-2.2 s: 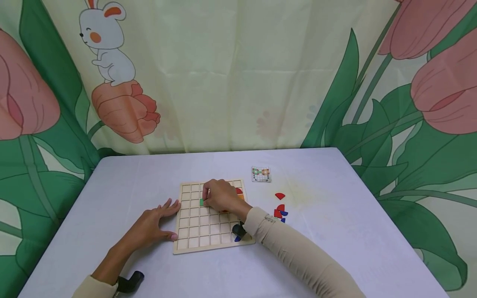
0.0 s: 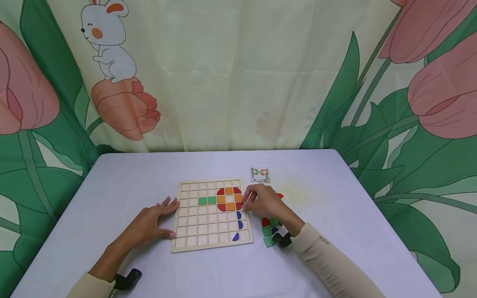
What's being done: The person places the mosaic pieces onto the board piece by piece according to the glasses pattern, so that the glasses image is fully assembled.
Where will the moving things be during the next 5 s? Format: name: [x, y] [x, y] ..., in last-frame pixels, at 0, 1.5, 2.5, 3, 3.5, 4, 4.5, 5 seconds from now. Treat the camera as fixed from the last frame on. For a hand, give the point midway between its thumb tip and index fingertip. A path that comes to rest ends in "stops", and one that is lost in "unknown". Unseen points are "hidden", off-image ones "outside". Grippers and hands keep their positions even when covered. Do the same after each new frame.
red quarter-circle tile: [280, 195] [279, 195] [269, 196] [246, 194] [225, 193] [215, 193] [207, 195] [204, 194]
right hand: [245, 205] [275, 202] [270, 198] [245, 194] [225, 196] [214, 196] [208, 194] [205, 192]

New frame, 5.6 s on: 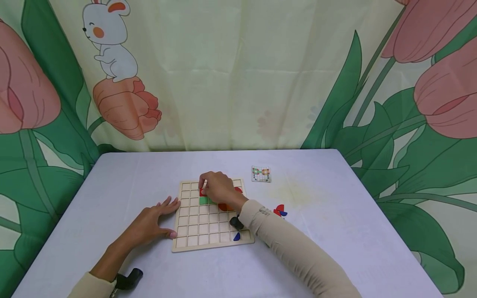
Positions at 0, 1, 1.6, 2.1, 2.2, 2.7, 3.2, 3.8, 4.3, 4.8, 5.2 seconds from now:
right hand: [202, 191] [204, 195] [209, 203] [218, 208] [221, 209] [236, 210] [251, 210] [265, 215] [273, 220] [276, 224] [277, 224]

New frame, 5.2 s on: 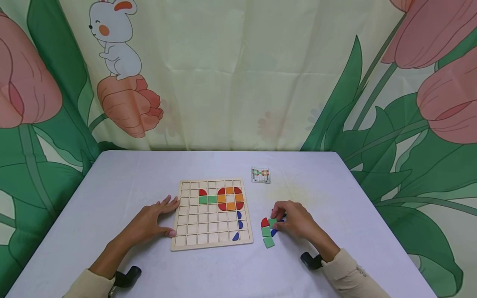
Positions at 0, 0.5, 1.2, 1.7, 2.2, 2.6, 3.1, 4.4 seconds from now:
green square tile: [273, 222] [267, 221] [251, 217] [237, 216] [224, 216] [218, 216] [209, 214] [193, 194]
right hand: [276, 225] [270, 221] [254, 217] [241, 216] [228, 216] [222, 216] [213, 214] [195, 193]

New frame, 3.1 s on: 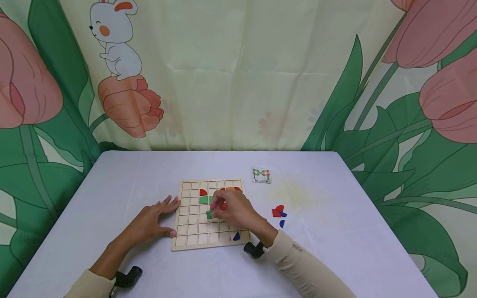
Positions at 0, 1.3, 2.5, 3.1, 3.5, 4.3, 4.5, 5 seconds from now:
green square tile: [209, 214] [193, 194] stops
right hand: [213, 214] [195, 193] [199, 199] [207, 209] [219, 213] [249, 213] [254, 215] [261, 223]

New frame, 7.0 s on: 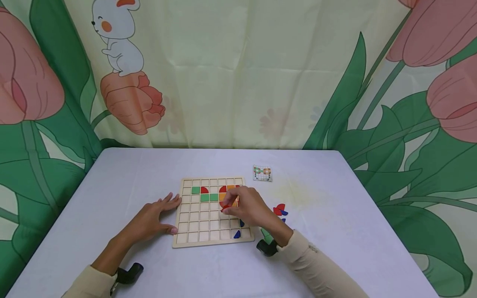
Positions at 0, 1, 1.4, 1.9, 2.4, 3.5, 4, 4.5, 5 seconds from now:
red quarter-circle tile: [225, 209] [198, 200] [193, 200] [190, 192] stops
right hand: [225, 211] [197, 202] [192, 198] [192, 191] [190, 189] [196, 195] [207, 199] [223, 202] [240, 204]

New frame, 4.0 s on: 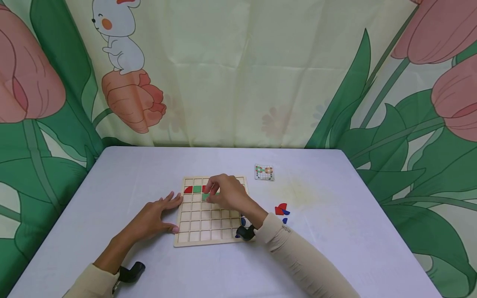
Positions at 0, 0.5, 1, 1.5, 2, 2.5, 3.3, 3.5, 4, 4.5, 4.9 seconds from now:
green square tile: [267, 230] [267, 230] [267, 230] [267, 230] [267, 230] [267, 230] [261, 225] [255, 221] [235, 216] [223, 215] [212, 214]
right hand: [208, 198] [224, 201] [242, 204] [259, 204] [268, 216] [270, 231] [265, 226] [259, 221] [240, 216] [227, 214] [216, 214]

